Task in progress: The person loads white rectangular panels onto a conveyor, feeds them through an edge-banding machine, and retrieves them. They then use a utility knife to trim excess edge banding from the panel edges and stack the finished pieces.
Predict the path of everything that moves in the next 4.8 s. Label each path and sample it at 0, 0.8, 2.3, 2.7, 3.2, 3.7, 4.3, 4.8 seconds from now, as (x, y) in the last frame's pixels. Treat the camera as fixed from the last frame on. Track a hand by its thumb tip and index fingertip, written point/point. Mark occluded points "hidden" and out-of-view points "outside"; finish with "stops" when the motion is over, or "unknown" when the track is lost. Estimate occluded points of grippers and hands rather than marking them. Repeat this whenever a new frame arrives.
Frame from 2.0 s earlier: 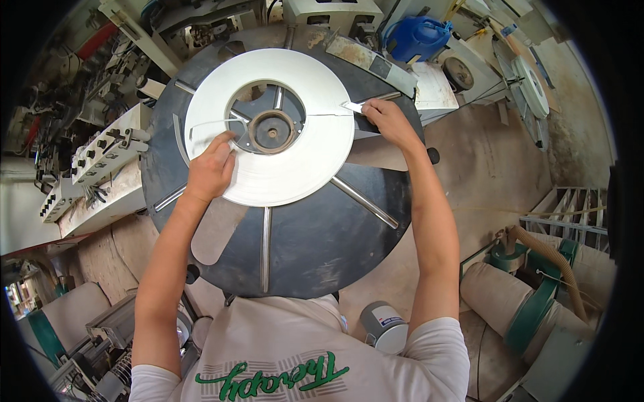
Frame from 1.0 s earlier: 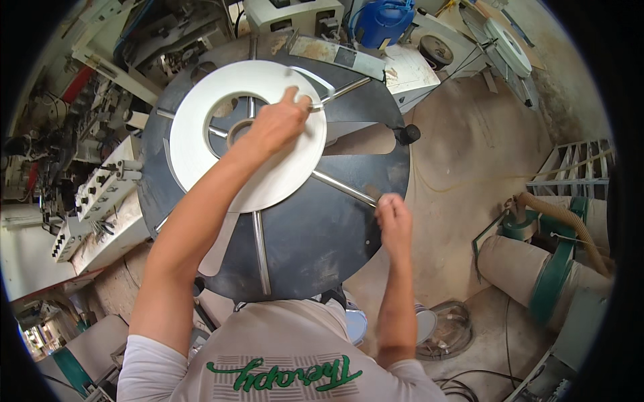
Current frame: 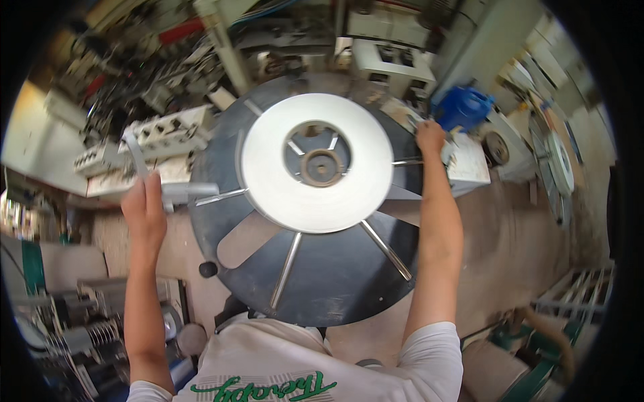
white edge-banding roll: (317, 163) (317, 163) (317, 161) (322, 160) (319, 159) (260, 131) (163, 108) (133, 94)
short strip of white tape: (136, 154) (150, 382) hidden hidden hidden hidden hidden hidden
left hand: (152, 177)/(154, 188) (161, 382)/(165, 385) (193, 171)/(189, 174) (205, 144)/(208, 143) (206, 145)/(208, 149) (182, 133)/(180, 134) (142, 104)/(142, 104) (134, 80)/(136, 79)
right hand: (420, 123)/(422, 124) (185, 149)/(198, 131) (233, 161)/(228, 152) (220, 153)/(216, 145) (221, 151)/(223, 146) (173, 133)/(170, 126) (151, 110)/(149, 107) (150, 86)/(150, 84)

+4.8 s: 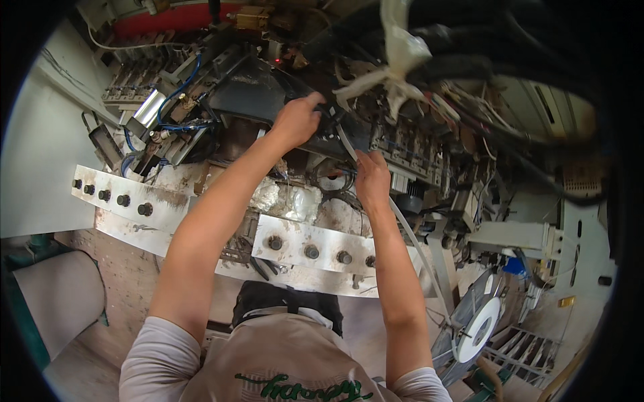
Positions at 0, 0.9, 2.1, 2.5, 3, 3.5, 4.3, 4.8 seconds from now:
left hand: (319, 110)/(319, 106) (309, 101)/(308, 95) (291, 113)/(295, 94) (219, 201)/(217, 200) (190, 240)/(189, 256) (188, 241)/(186, 248) (188, 244)/(189, 253) (183, 241)/(189, 260)
right hand: (363, 163)/(359, 152) (333, 111)/(337, 107) (318, 115)/(318, 115) (314, 105)/(313, 101) (334, 108)/(329, 101) (342, 115)/(330, 96) stops

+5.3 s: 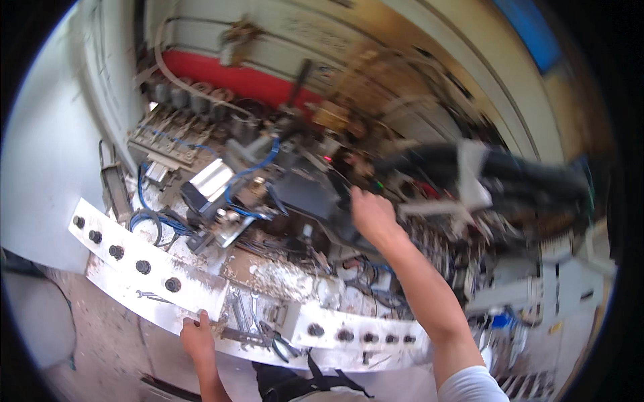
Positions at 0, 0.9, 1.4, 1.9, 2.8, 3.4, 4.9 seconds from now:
left hand: (203, 313)/(200, 327) outside outside outside (508, 388)/(509, 385) (515, 361)/(514, 359) (533, 300)/(532, 299)
right hand: (359, 208)/(358, 199) outside outside outside (493, 394)/(492, 394) (506, 370)/(506, 370) (517, 323)/(516, 324)

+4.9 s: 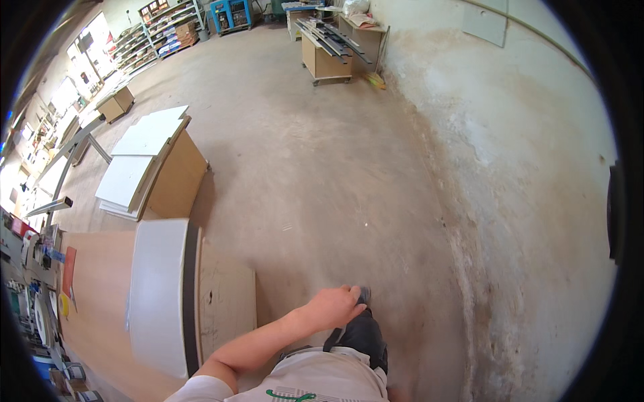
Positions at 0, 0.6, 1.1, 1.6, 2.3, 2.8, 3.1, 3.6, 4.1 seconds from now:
long white panel with label: (147, 139) (147, 139) (147, 139) (147, 139) (149, 136) (135, 119) (111, 133) (70, 173) (57, 217)
left hand: (359, 309)/(349, 297) (297, 157)/(288, 162) (252, 89)/(247, 95) (186, 136)/(201, 142) (190, 142)/(205, 142) (174, 93)/(186, 90) (152, 104)/(159, 105) (82, 170)/(87, 175) (73, 216)/(80, 222)
right hand: (385, 374)/(384, 376) (391, 119)/(391, 122) (314, 128)/(317, 131) (247, 73)/(248, 73) (134, 124)/(132, 126) (120, 131)/(124, 132) (96, 144)/(99, 146) (64, 166)/(67, 170) (47, 213)/(50, 214)

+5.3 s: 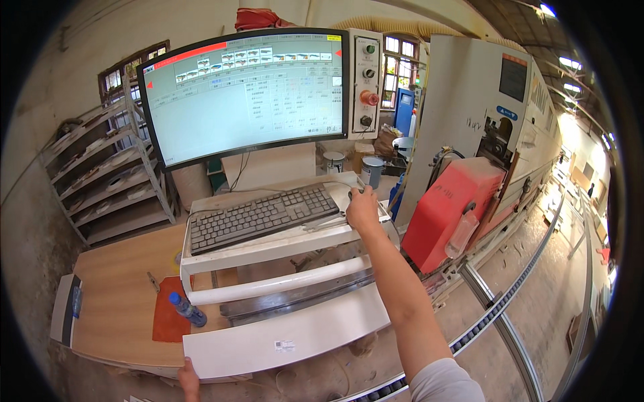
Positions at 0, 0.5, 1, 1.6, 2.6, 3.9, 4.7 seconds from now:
long white panel with label: (294, 338) (281, 331) (297, 325) (300, 322) (306, 329) (347, 310) (400, 289)
left hand: (185, 357)/(193, 367) (185, 345)/(189, 354) (190, 335)/(191, 348) (187, 359)/(184, 369) (205, 372)/(193, 368) (247, 366)/(228, 365) (342, 337)/(318, 339)
right hand: (355, 206)/(354, 194) (346, 202)/(346, 197) (348, 226)/(358, 211) (332, 360)/(345, 347) (298, 361)/(318, 346) (343, 332)/(361, 320) (423, 293)/(430, 286)

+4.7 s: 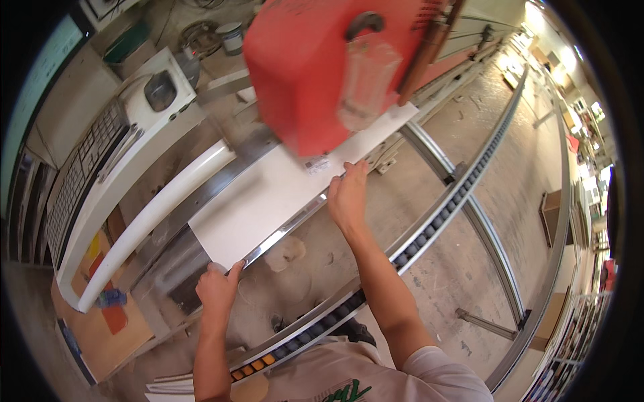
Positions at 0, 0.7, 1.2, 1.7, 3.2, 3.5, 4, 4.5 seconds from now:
long white panel with label: (300, 178) (383, 131) (407, 108) hidden hidden hidden hidden hidden
narrow white panel with label: hidden hidden hidden outside (210, 330) (200, 283) (217, 243) (215, 247)
left hand: (238, 267)/(216, 276) (298, 237)/(279, 234) (259, 354)/(249, 359) outside (156, 389)/(168, 388) (131, 344)/(140, 344) (149, 335)/(156, 342) (154, 331)/(149, 336)
right hand: (336, 179)/(347, 165) (318, 198)/(339, 173) (384, 142)/(392, 128) (362, 178)/(357, 164) (275, 309)/(269, 305) (290, 231)/(285, 234) (237, 275)/(246, 263) (198, 294)/(212, 277)

